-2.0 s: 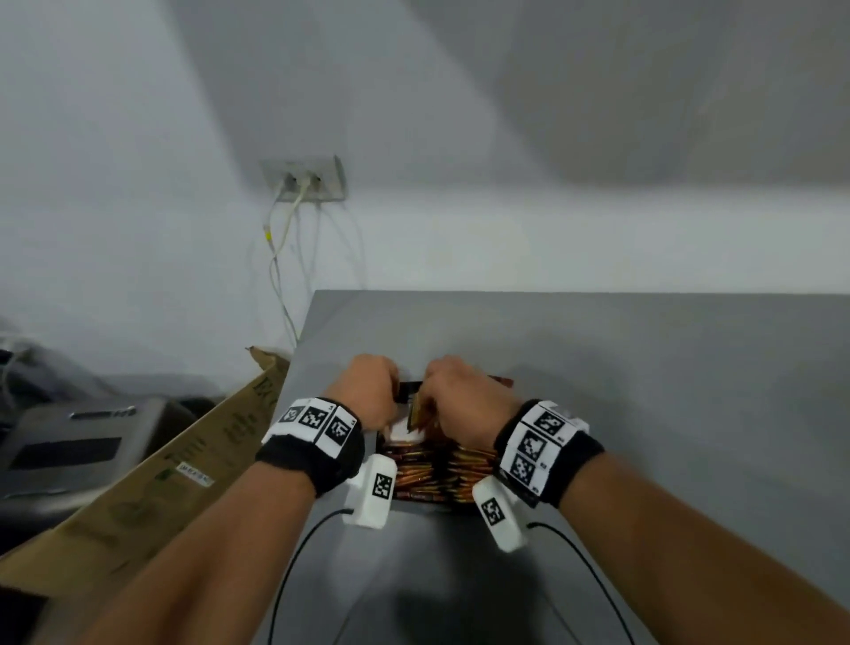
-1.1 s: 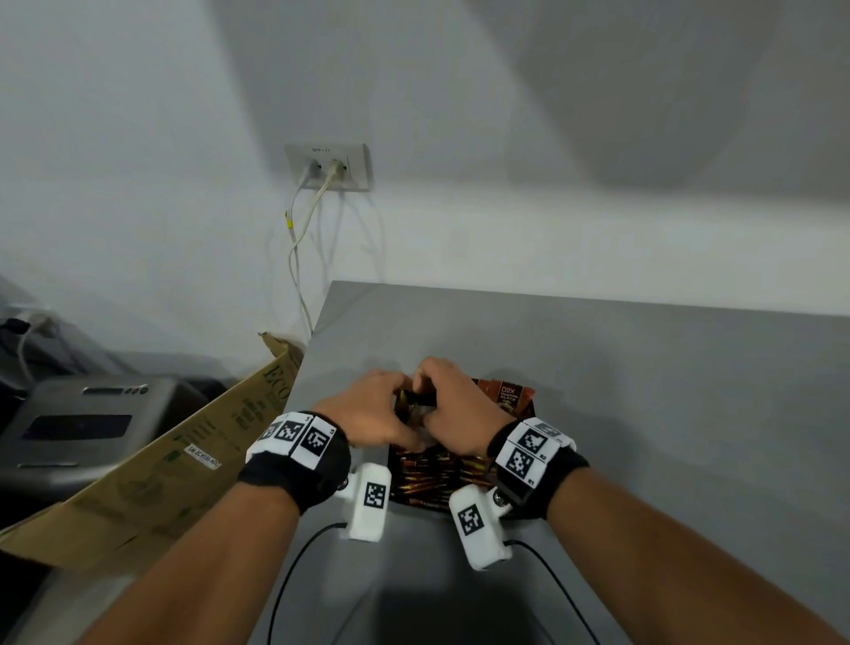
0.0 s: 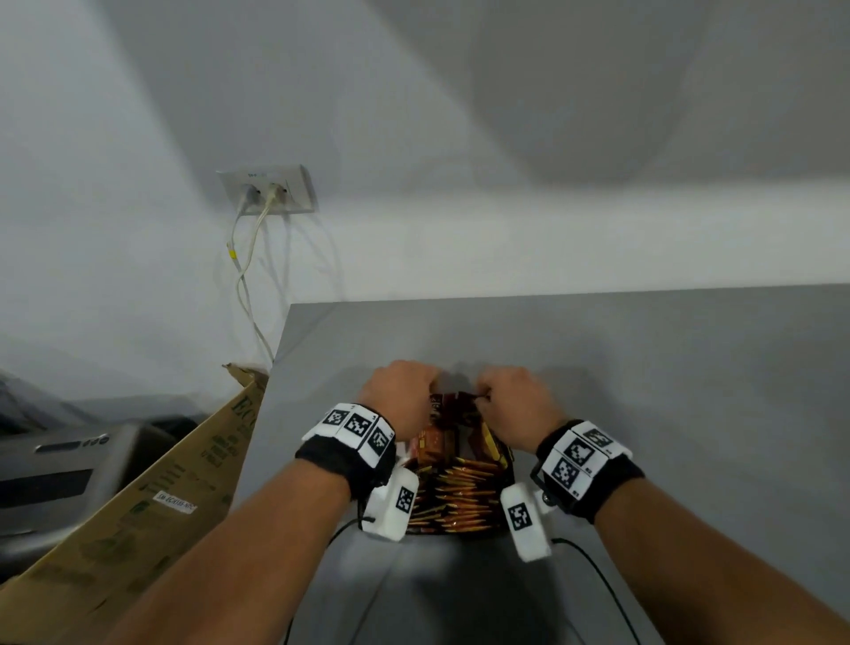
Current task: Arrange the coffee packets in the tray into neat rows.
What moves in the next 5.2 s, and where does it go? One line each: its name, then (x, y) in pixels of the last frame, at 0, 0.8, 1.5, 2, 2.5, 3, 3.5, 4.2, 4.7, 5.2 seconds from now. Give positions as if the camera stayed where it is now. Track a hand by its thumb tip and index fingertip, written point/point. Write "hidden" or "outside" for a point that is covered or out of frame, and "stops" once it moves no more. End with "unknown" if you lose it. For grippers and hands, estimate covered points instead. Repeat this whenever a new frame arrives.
bunch of orange coffee packets: (453, 419) (468, 408) (444, 431) (436, 434) (428, 437) (429, 430) (424, 447) (416, 413) (423, 387) (442, 412)
left hand: (421, 393)/(437, 394) (436, 440)/(436, 432) (429, 433)/(434, 419) (403, 416)/(395, 417) (400, 435)/(404, 424) (401, 433)/(413, 421) (408, 455)/(419, 441) (384, 417)/(382, 389) (398, 385)/(386, 353) (431, 363)/(463, 366)
right hand: (484, 395)/(481, 402) (486, 403)/(477, 391) (486, 424)/(467, 403) (475, 425)/(469, 424) (475, 433)/(458, 431) (471, 430)/(447, 417) (466, 446)/(449, 439) (466, 424)/(453, 408) (455, 376)/(455, 337) (454, 384)/(453, 358)

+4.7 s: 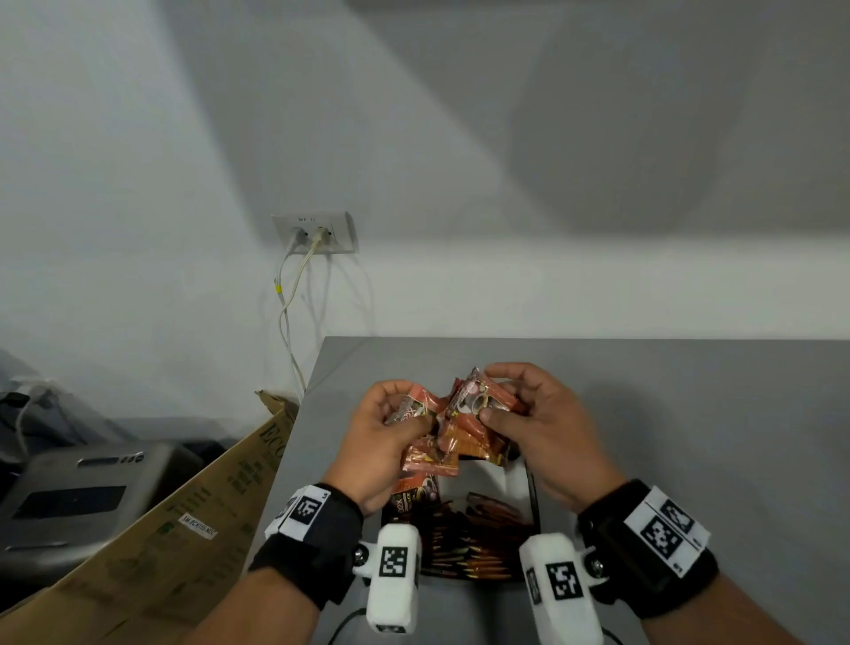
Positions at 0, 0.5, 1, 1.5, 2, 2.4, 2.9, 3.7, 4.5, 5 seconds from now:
bunch of orange coffee packets: (452, 426) (470, 452) (462, 499) (446, 512) (448, 491) (445, 466) (452, 439) (451, 436) (436, 426) (410, 415)
left hand: (426, 422)/(416, 389) (461, 402)/(492, 407) (475, 497)/(474, 459) (454, 477)/(471, 480) (464, 492)/(479, 451) (452, 488)/(477, 437) (445, 461)/(449, 409) (476, 441)/(457, 396) (424, 435)/(427, 394) (417, 385)/(419, 392)
right hand: (484, 416)/(484, 378) (483, 424)/(482, 398) (435, 580)/(446, 460) (448, 540)/(453, 493) (426, 550)/(444, 469) (465, 452)/(469, 421) (490, 414)/(488, 407) (494, 483)/(473, 477) (476, 408)/(471, 394) (460, 440)/(447, 440)

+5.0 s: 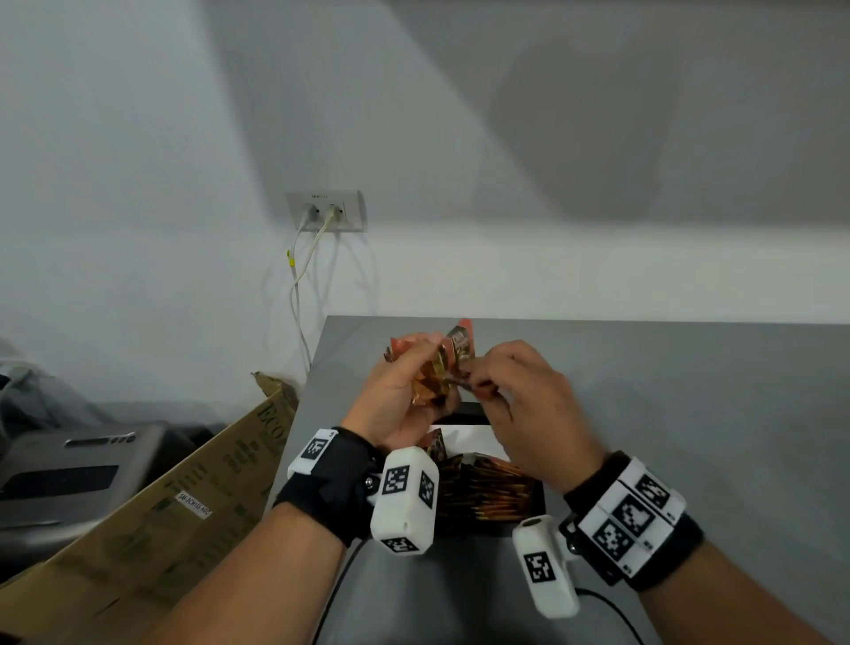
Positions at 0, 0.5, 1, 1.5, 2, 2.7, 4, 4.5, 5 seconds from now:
bunch of orange coffee packets: (436, 364) (427, 363) (466, 371) (471, 380) (433, 354) (464, 373) (471, 352) (458, 364) (468, 357)
left hand: (443, 336)/(442, 345) (438, 363)/(430, 350) (440, 382)/(455, 354) (471, 383)/(468, 366) (440, 360)/(435, 336) (450, 388)/(461, 368) (427, 336)/(434, 340) (445, 360)/(435, 323) (450, 362)/(453, 342)
right hand: (480, 387)/(472, 383) (471, 393)/(469, 388) (503, 351)/(489, 337) (488, 372)/(476, 358) (470, 398)/(451, 388) (483, 362)/(469, 339) (493, 342)/(490, 331) (486, 359)/(466, 339) (490, 348)/(471, 329)

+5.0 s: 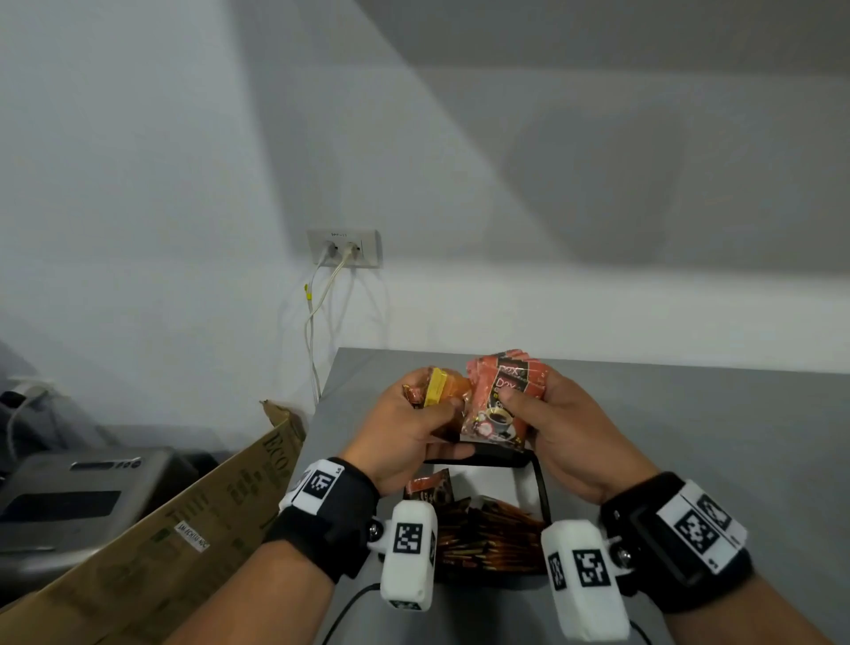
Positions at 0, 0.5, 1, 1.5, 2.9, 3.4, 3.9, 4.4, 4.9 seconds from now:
bunch of orange coffee packets: (478, 399) (471, 400) (472, 396) (480, 400) (487, 403) (469, 426) (461, 421) (460, 428) (471, 422)
left hand: (460, 403)/(463, 383) (426, 363)/(454, 393) (454, 391)/(448, 370) (450, 409)/(441, 377) (456, 414)/(467, 395) (480, 426)/(509, 408) (490, 437)/(503, 415) (480, 428)/(496, 416) (485, 440)/(485, 376)
right hand: (500, 391)/(482, 371) (497, 397)/(493, 375) (496, 395)/(475, 378) (516, 392)/(498, 372) (509, 398)/(490, 387) (478, 414)/(494, 354) (450, 478)/(441, 363) (450, 480)/(428, 364) (485, 419)/(472, 394)

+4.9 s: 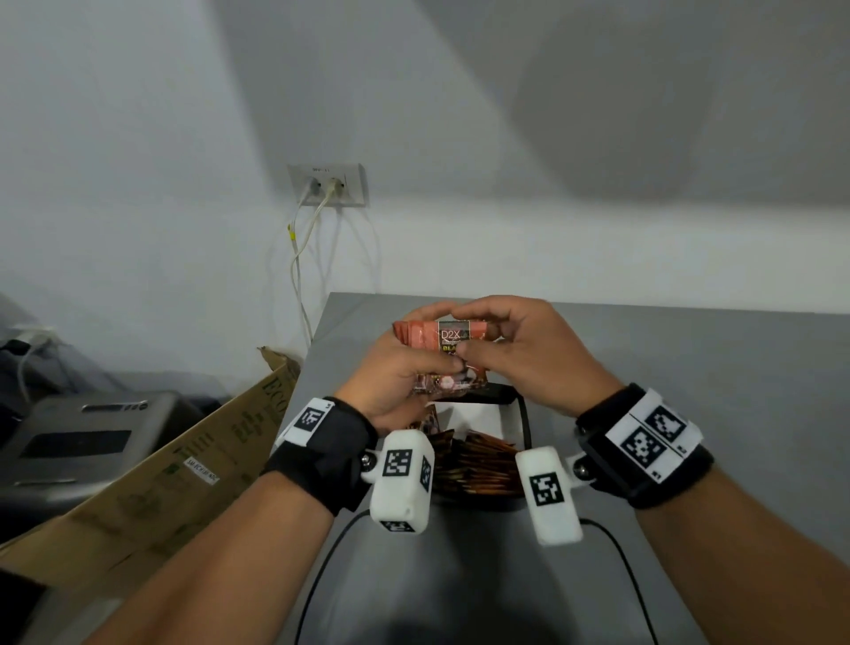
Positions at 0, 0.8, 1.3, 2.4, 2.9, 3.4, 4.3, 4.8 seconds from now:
bunch of orange coffee packets: (448, 352) (391, 373) (412, 379) (411, 371) (378, 370) (382, 380) (391, 382) (389, 385)
orange and black coffee packet: hidden hidden hidden (435, 382) (452, 373) (453, 390) stops
left hand: (462, 370)/(466, 310) (407, 367)/(403, 344) (435, 370)/(427, 349) (432, 395)/(433, 353) (395, 365)/(392, 351) (400, 379)/(396, 364) (412, 380)/(409, 365) (408, 384)/(407, 367)
right hand: (462, 349)/(446, 322) (506, 374)/(499, 381) (509, 379)/(503, 389) (485, 360)/(477, 341) (465, 362)/(457, 364) (464, 370)/(456, 375) (504, 387)/(502, 386) (509, 377)/(502, 383)

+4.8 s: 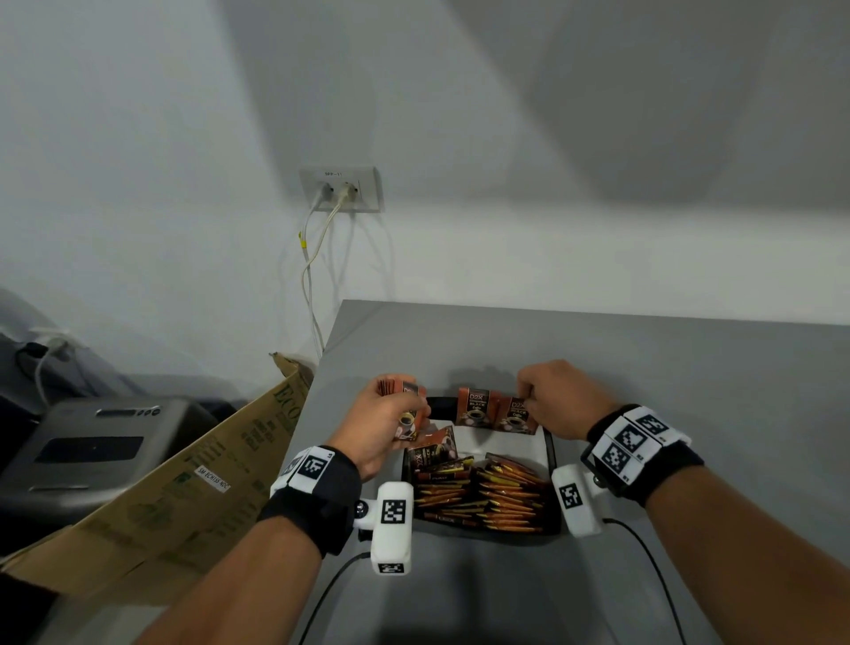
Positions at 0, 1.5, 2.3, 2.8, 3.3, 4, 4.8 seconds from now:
bunch of orange coffee packets: (404, 407) (365, 398) (412, 388) (413, 390) (413, 401) (406, 374) (397, 389)
orange and black coffee packet: (477, 407) (477, 407) (477, 407) (477, 407) (477, 407) (476, 385) (470, 412)
left hand: (424, 407)/(424, 387) (387, 387)/(377, 372) (431, 400)/(423, 364) (438, 393)/(431, 371) (435, 403)/(431, 384) (442, 378)/(427, 360) (420, 395)/(414, 375)
right hand: (533, 398)/(526, 406) (451, 388)/(444, 401) (449, 367)/(441, 354) (535, 398)/(526, 402) (533, 404)/(524, 404) (489, 364)/(482, 363) (482, 397)/(472, 397)

